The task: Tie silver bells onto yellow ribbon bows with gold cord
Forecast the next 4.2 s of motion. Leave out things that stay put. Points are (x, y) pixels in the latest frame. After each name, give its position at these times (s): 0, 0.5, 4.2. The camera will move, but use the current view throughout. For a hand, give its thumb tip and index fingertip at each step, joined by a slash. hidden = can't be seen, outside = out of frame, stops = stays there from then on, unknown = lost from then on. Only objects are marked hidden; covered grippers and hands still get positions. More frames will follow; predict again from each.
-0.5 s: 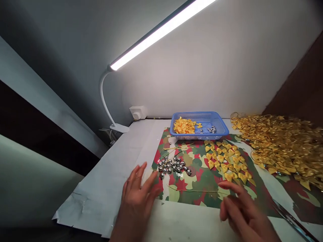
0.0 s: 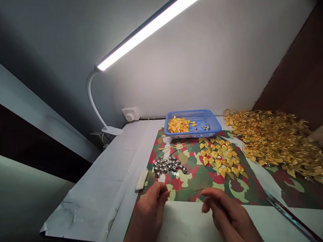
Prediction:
gold cord: (185, 190) (190, 211) (261, 227)
left hand: (166, 191)/(169, 198) (170, 219)/(176, 221) (206, 180)/(204, 173)
right hand: (208, 199)/(197, 198) (213, 197)/(203, 201) (309, 201)/(291, 209)

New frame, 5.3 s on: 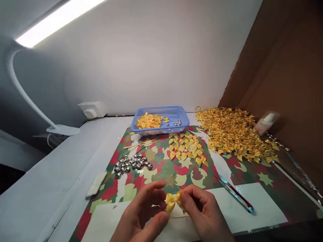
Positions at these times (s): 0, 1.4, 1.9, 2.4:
yellow ribbon bow: (174, 201) (151, 208) (156, 216) (155, 224)
right hand: (179, 190)/(179, 209) (160, 212)/(151, 216) (168, 215)/(157, 225) (163, 220)/(155, 225)

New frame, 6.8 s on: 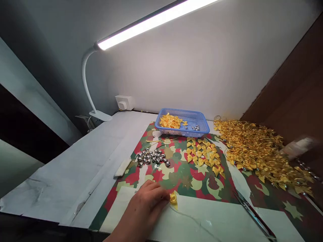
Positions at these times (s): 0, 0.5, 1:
left hand: (165, 197)/(171, 207) (165, 166)/(177, 166) (178, 182)/(178, 178)

